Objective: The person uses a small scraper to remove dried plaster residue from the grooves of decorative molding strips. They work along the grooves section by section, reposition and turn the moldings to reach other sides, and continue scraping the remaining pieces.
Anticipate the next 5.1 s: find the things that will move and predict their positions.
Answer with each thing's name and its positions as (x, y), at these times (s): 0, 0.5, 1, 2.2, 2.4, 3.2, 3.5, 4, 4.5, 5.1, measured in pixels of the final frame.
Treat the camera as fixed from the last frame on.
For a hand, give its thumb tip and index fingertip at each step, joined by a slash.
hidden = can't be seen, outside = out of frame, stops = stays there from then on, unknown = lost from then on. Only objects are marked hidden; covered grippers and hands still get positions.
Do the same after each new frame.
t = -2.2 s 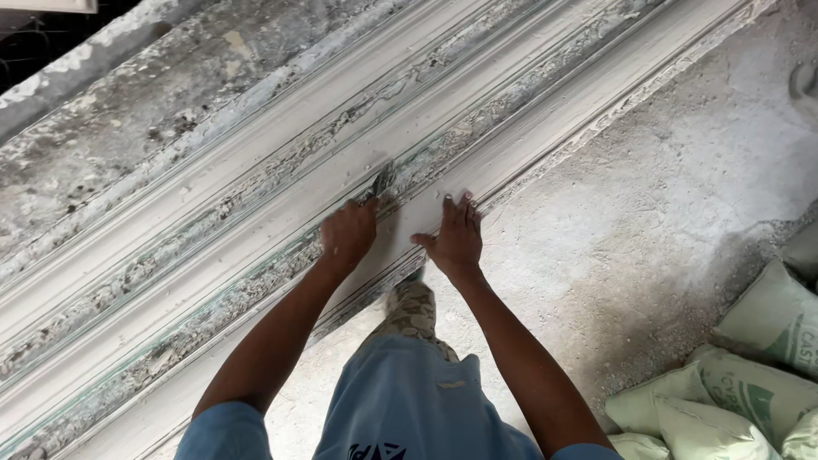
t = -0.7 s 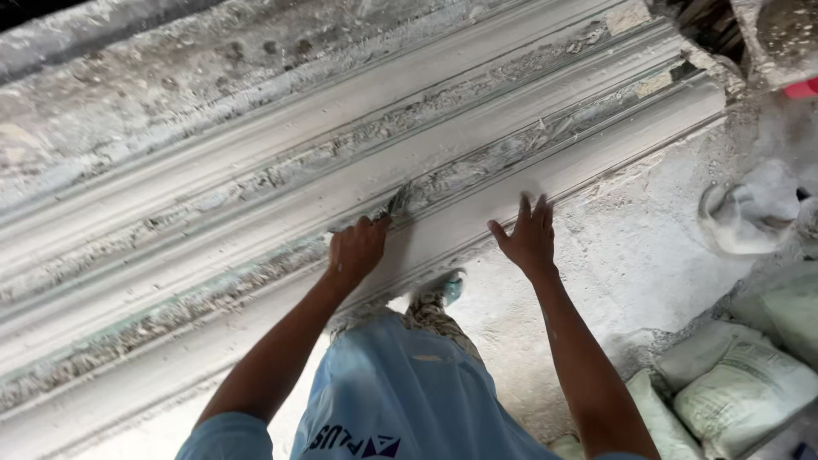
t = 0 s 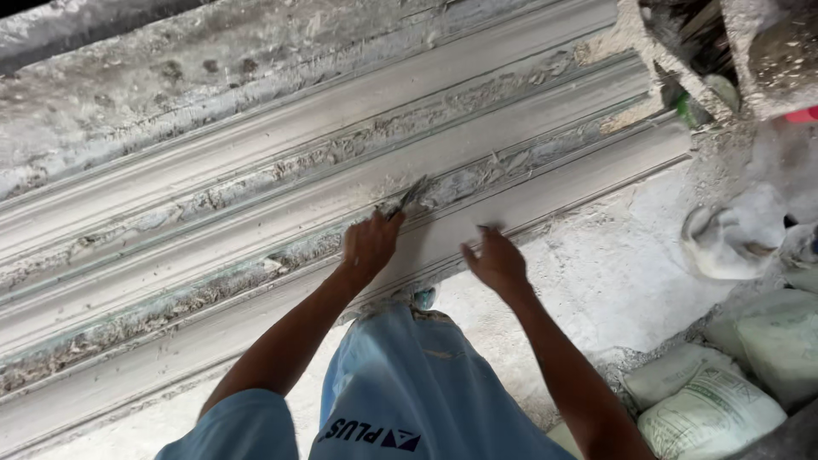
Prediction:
small metal scraper: (406, 199) (440, 192) (462, 175) (491, 175) (506, 173) (634, 117) (552, 146) (464, 169) (472, 162) (476, 159)
left hand: (400, 220)/(406, 207) (449, 210)/(455, 195) (457, 207)/(460, 202) (472, 198)/(475, 190) (499, 194)/(503, 183) (633, 143)/(625, 139) (541, 168)/(549, 141) (446, 190)/(457, 168) (462, 171)/(465, 156) (457, 177)/(467, 158)
right hand: (463, 245)/(484, 222) (503, 228)/(528, 198) (570, 167)/(571, 165) (622, 133)/(622, 119) (623, 133)/(624, 117) (642, 128)/(675, 108) (659, 139)/(667, 114) (583, 140)/(593, 125) (590, 141)/(595, 125) (594, 143)/(597, 124)

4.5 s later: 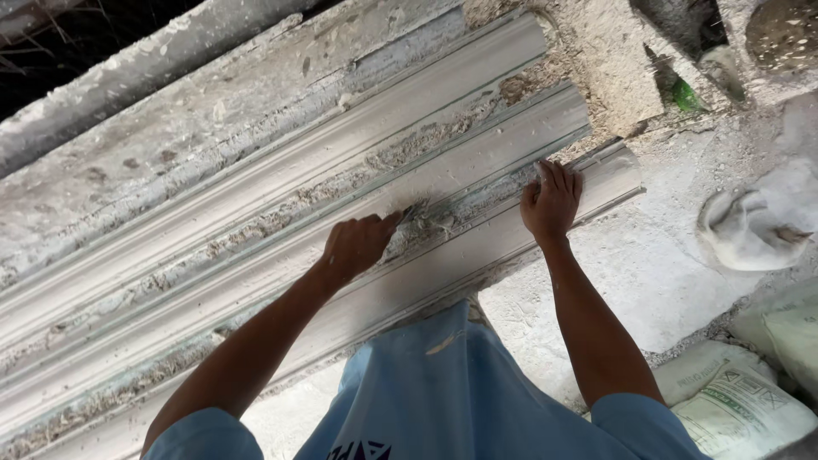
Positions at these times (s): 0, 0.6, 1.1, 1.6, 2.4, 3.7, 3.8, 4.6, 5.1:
small metal scraper: (408, 213) (410, 212) (422, 203) (419, 205) (421, 208) (445, 218) (429, 225) (547, 154) (397, 215)
left hand: (396, 225)/(401, 208) (391, 233)/(401, 211) (399, 229)/(407, 212) (398, 233)/(407, 217) (398, 230)/(411, 207) (423, 238)/(430, 213) (418, 242)/(430, 216) (515, 192)/(512, 187) (404, 217)/(392, 222)
right hand: (533, 178)/(538, 160) (538, 180)/(539, 159) (539, 182)/(540, 160) (540, 182)/(540, 160) (541, 181)/(540, 157) (540, 178)/(540, 154) (539, 178)/(539, 154) (525, 179)/(533, 167) (556, 171)/(552, 154)

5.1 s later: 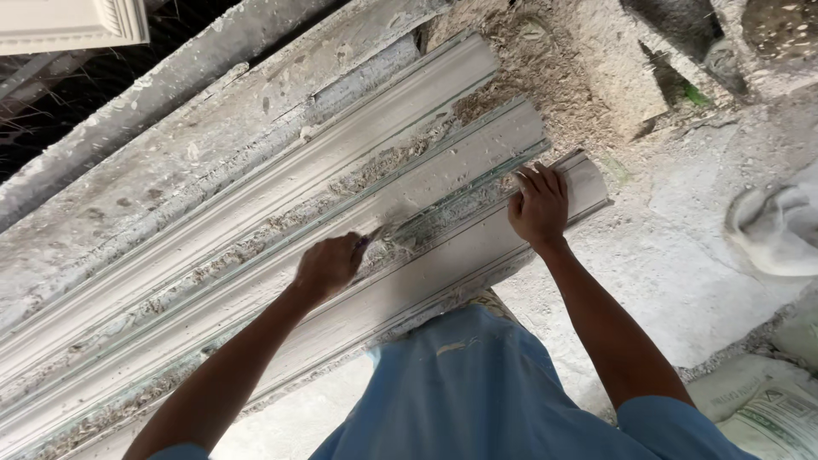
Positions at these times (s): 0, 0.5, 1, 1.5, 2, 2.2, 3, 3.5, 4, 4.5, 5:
small metal scraper: (369, 238) (371, 232) (487, 166) (437, 215) (472, 192) (536, 155) (540, 159) (326, 310) (218, 455) outside outside
left hand: (375, 240)/(366, 245) (376, 236)/(381, 223) (472, 178)/(479, 168) (423, 234)/(422, 220) (466, 204)/(464, 193) (504, 182)/(501, 168) (505, 186)/(509, 172) (343, 328)/(324, 314) outside/(235, 459) outside outside
right hand: (520, 188)/(515, 171) (517, 190)/(514, 171) (521, 191)/(515, 174) (520, 191)/(516, 182) (519, 187)/(517, 177) (517, 187)/(521, 170) (518, 188)/(519, 173) (501, 187)/(492, 178) (257, 381)/(249, 382) outside outside

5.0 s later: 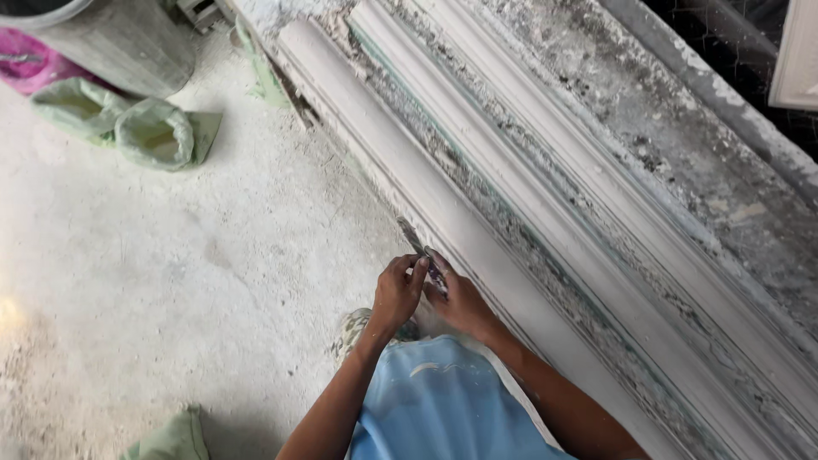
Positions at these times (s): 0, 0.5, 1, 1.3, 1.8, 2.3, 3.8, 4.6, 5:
small metal scraper: (418, 247) (440, 141) (488, 111) (406, 22) (451, 67) (425, 79) (571, 224) (592, 252) (641, 307)
left hand: (423, 263)/(419, 260) (426, 138)/(429, 107) (471, 122)/(469, 123) (402, 62)/(399, 65) (439, 70)/(440, 76) (421, 83)/(436, 93) (565, 226)/(575, 225) (583, 247)/(587, 247) (622, 291)/(617, 289)
right hand: (427, 289)/(432, 252) (436, 153)/(447, 137) (482, 117)/(482, 107) (398, 25)/(399, 18) (419, 132)/(439, 104) (532, 290)/(555, 293) (624, 390)/(649, 392) (631, 414)/(651, 420) (628, 416)/(647, 422)

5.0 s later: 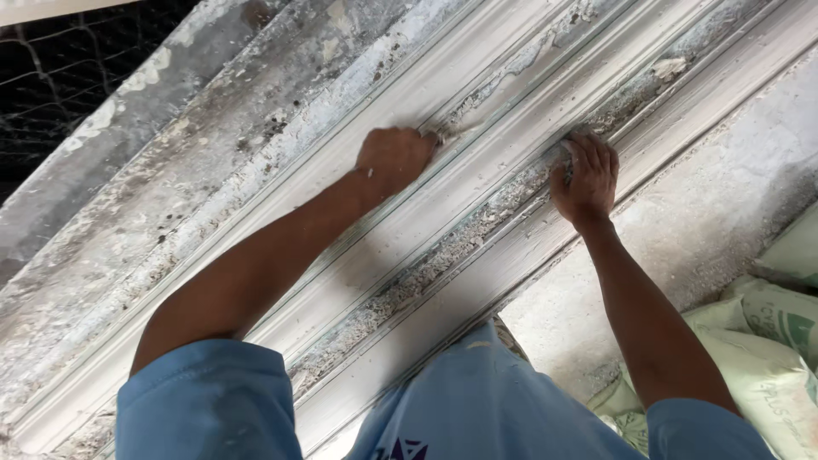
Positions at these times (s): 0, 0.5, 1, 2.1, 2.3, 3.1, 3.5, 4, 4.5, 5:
small metal scraper: (438, 137) (429, 141) (454, 124) (503, 69) (436, 139) (466, 90) (434, 143) (444, 131) (520, 61) (581, 5)
left hand: (420, 161)/(416, 160) (387, 174)/(391, 164) (424, 149)/(430, 137) (483, 95)/(452, 95) (434, 145)/(441, 123) (433, 110)/(445, 90) (419, 145)/(431, 118) (413, 150)/(430, 123) (498, 85)/(493, 75) (549, 32)/(549, 25)
right hand: (560, 159)/(567, 136) (558, 158)/(566, 135) (555, 157)/(565, 132) (554, 161)/(564, 139) (551, 165)/(558, 143) (691, 59)/(701, 31) (673, 71)/(676, 48) (674, 72)/(675, 50) (679, 71)/(678, 49) (686, 64)/(683, 41)

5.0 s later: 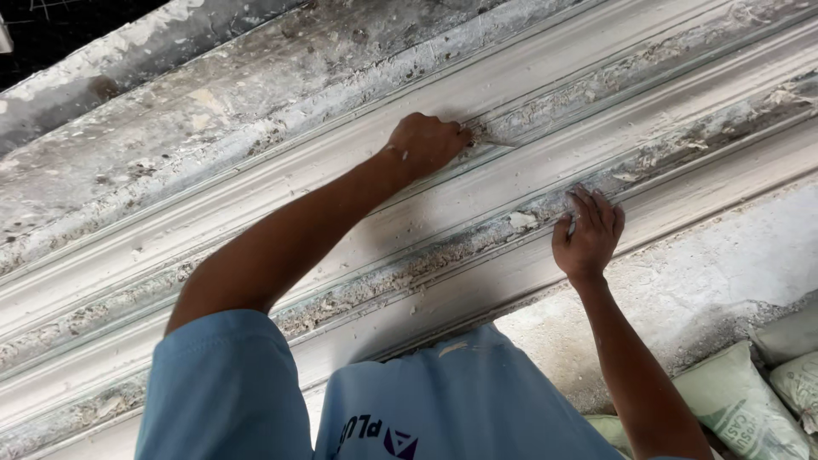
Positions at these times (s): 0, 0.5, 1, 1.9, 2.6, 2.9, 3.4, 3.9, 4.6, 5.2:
small metal scraper: (478, 137) (279, 235) (316, 221) (547, 96) (634, 73) (515, 130) (655, 61) (673, 45) (654, 60) outside
left hand: (444, 151)/(450, 144) (262, 255)/(271, 228) (300, 240)/(313, 217) (510, 111)/(521, 101) (600, 92)/(605, 80) (488, 134)/(514, 115) (618, 71)/(636, 57) (631, 62)/(654, 45) (645, 62)/(663, 46) (783, 5)/outside
right hand: (568, 214)/(570, 193) (569, 210)/(570, 193) (571, 204)/(573, 185) (560, 221)/(566, 199) (749, 129)/(757, 106) (745, 135)/(751, 110) (740, 130)/(755, 97) (735, 133)/(746, 102) outside outside

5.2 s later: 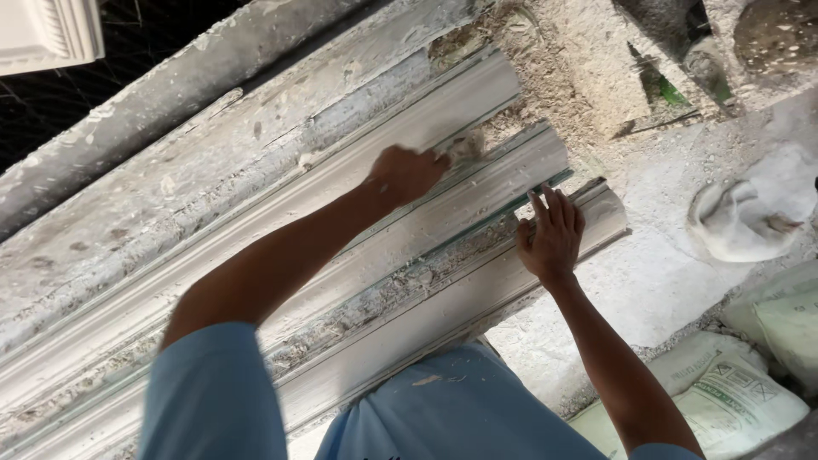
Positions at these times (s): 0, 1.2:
small metal scraper: (454, 155) (453, 195)
left hand: (424, 180)/(431, 166) (452, 211)/(445, 208)

